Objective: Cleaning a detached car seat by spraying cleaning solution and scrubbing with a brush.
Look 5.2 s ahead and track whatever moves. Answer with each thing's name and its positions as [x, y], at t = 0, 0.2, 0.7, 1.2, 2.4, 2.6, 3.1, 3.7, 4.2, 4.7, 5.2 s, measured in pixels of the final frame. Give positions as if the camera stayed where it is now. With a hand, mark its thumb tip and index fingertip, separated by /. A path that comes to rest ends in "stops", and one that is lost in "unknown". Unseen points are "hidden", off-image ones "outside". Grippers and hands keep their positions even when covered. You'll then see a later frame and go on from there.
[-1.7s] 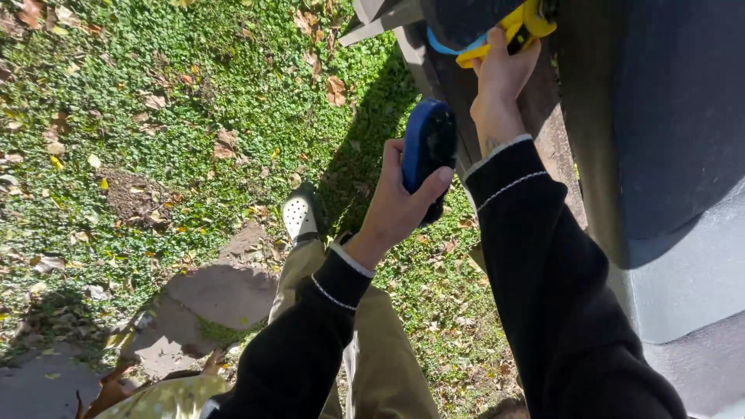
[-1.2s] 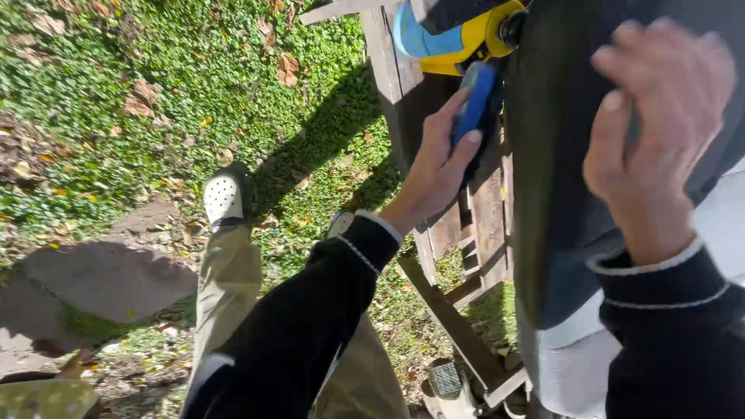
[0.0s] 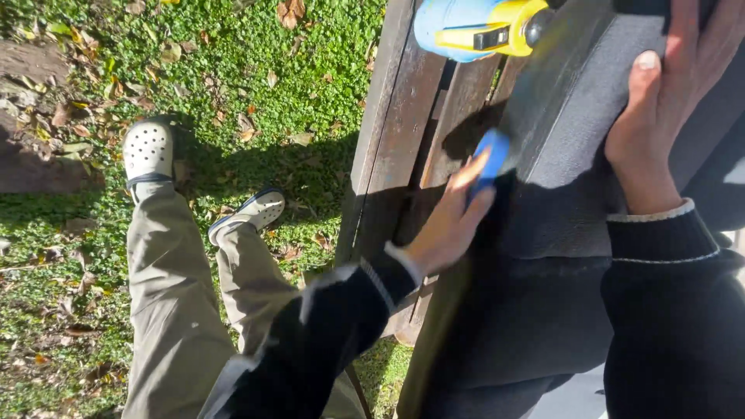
blue scrub brush: [489, 163] [502, 131] [475, 156] [510, 109] [453, 224] [460, 193] [435, 271] [519, 149] [503, 167] [473, 188] [474, 181]
left hand: [499, 185]/[496, 142] [500, 160]/[498, 123] [488, 159]/[472, 131] [506, 142]/[505, 102] [460, 229]/[457, 199] [466, 194]/[461, 168] [442, 267]/[436, 244] [508, 191]/[516, 151] [499, 201]/[492, 165] [473, 214]/[469, 181] [468, 197]/[467, 164]
right hand: [651, 49]/outside [653, 49]/outside [625, 55]/outside [638, 50]/outside [648, 46]/outside [643, 42]/outside [641, 40]/outside [647, 79]/[684, 14] [578, 229]/[613, 190] stops

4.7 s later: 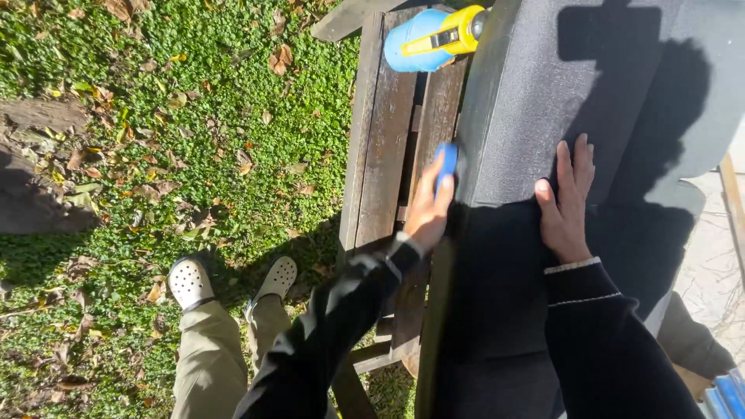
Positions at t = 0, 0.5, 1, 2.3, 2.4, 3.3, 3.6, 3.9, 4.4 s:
blue scrub brush: [448, 170] [450, 167] [443, 178] [435, 305] [428, 321] [428, 344] [470, 175] [431, 325] [425, 305]
left hand: [451, 191]/[445, 167] [446, 180]/[442, 155] [440, 183]/[441, 164] [443, 308]/[437, 273] [438, 330]/[431, 297] [446, 345]/[436, 313] [484, 216]/[471, 180] [448, 331]/[433, 300] [429, 301]/[422, 280]

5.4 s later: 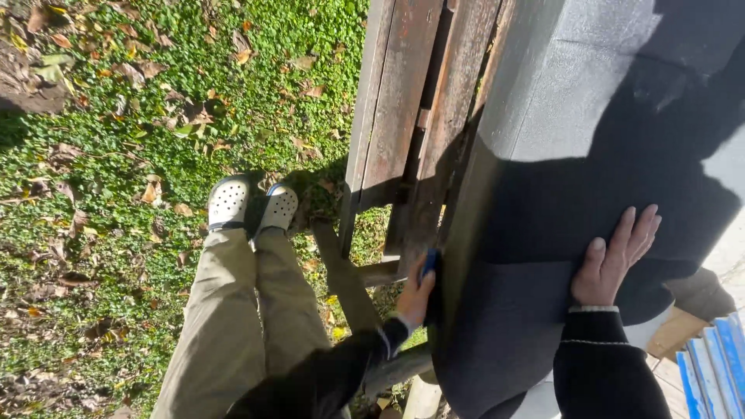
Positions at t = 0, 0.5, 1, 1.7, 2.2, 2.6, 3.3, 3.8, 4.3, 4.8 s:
blue scrub brush: [431, 275] [445, 229] [448, 237] [503, 114] [513, 94] [495, 151] [473, 222] [462, 200] [468, 142] [475, 126]
left hand: [433, 269]/[427, 249] [449, 238]/[441, 214] [458, 257]/[449, 224] [504, 151]/[494, 111] [526, 119]/[521, 87] unknown
right hand: [599, 238]/[630, 206] [599, 232]/[630, 201] [595, 232]/[625, 203] [592, 226]/[623, 195] [586, 233]/[618, 204] [588, 226]/[621, 197] [583, 226]/[614, 197] [587, 227]/[621, 197] [591, 229]/[623, 198] [587, 242]/[619, 212]

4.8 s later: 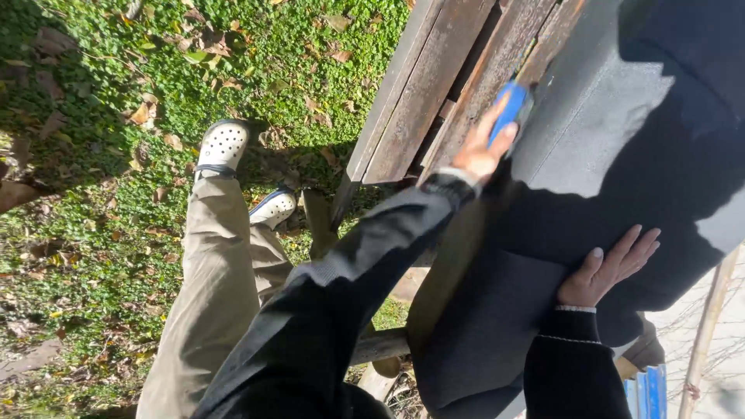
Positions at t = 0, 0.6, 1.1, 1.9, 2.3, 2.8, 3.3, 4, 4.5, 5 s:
blue scrub brush: [510, 114] [481, 161] [566, 26] [485, 135] [482, 160] [495, 127] outside [569, 102] [552, 118] [528, 144]
left hand: [505, 134]/[497, 103] [493, 164]/[491, 147] [557, 58]/[548, 24] [499, 123]/[490, 116] [501, 149]/[482, 119] [521, 119]/[500, 81] outside [611, 102]/[580, 58] [610, 96]/[562, 67] [559, 136]/[539, 99]
right hand: [596, 250]/[633, 225] [597, 253]/[636, 229] [592, 259]/[627, 236] [581, 262]/[616, 239] [576, 261]/[613, 239] [574, 256]/[609, 233] [571, 257]/[608, 233] [585, 259]/[622, 236] [580, 263]/[620, 239] [615, 230]/[652, 206]

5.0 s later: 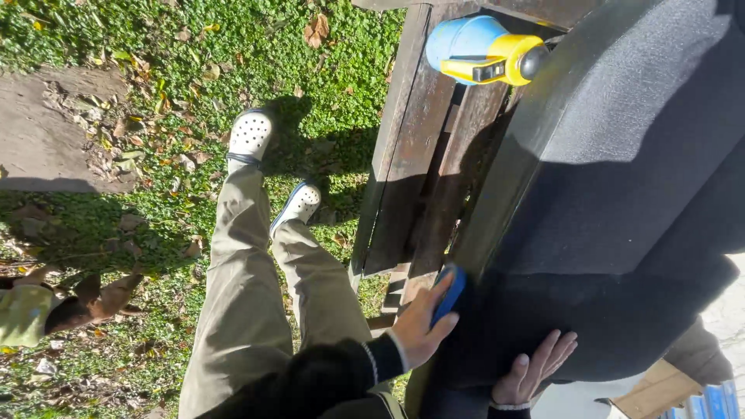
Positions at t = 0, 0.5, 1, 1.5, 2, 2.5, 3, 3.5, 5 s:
blue scrub brush: [448, 296] [424, 146] [414, 134] [414, 134] [414, 134] [414, 134] [414, 134] [414, 134] hidden
blue and yellow pump sprayer: [483, 54] [483, 54] [480, 63] [444, 251] outside hidden hidden hidden outside
left hand: [456, 307]/[452, 263] [420, 143]/[414, 143] [384, 119]/[385, 109] [639, 252]/[561, 230] outside unknown
right hand: [522, 359]/[556, 336] [434, 136]/[472, 133] [472, 70]/[474, 73] [416, 228]/[416, 262] outside unknown

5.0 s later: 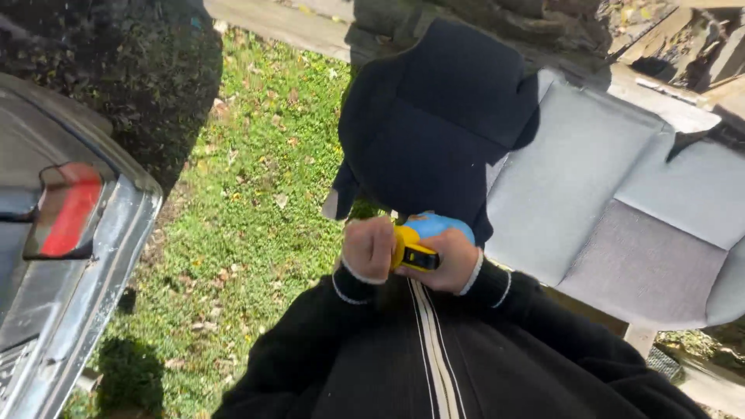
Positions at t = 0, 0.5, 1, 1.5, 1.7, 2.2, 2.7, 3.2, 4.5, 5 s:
blue and yellow pump sprayer: [419, 241] [387, 224] [360, 203] [335, 190] [337, 208] [313, 198] [309, 162] [323, 114] [358, 101] [331, 165]
left hand: [389, 225]/[385, 256] [351, 186]/[349, 228] [280, 162]/[315, 191] [338, 219]/[333, 209] [325, 205]/[331, 222] [307, 190]/[307, 214] [301, 146]/[304, 169] [318, 87]/[320, 113] [362, 70]/[364, 92] [329, 140]/[321, 170]
right hand: [397, 275]/[426, 270] [368, 255]/[393, 252] [340, 227]/[353, 224] [337, 214]/[330, 200] [340, 237]/[326, 218] [455, 279]/[451, 268] [477, 290]/[479, 286] [483, 293]/[486, 287] [475, 325]/[477, 314] [468, 319]/[468, 310]

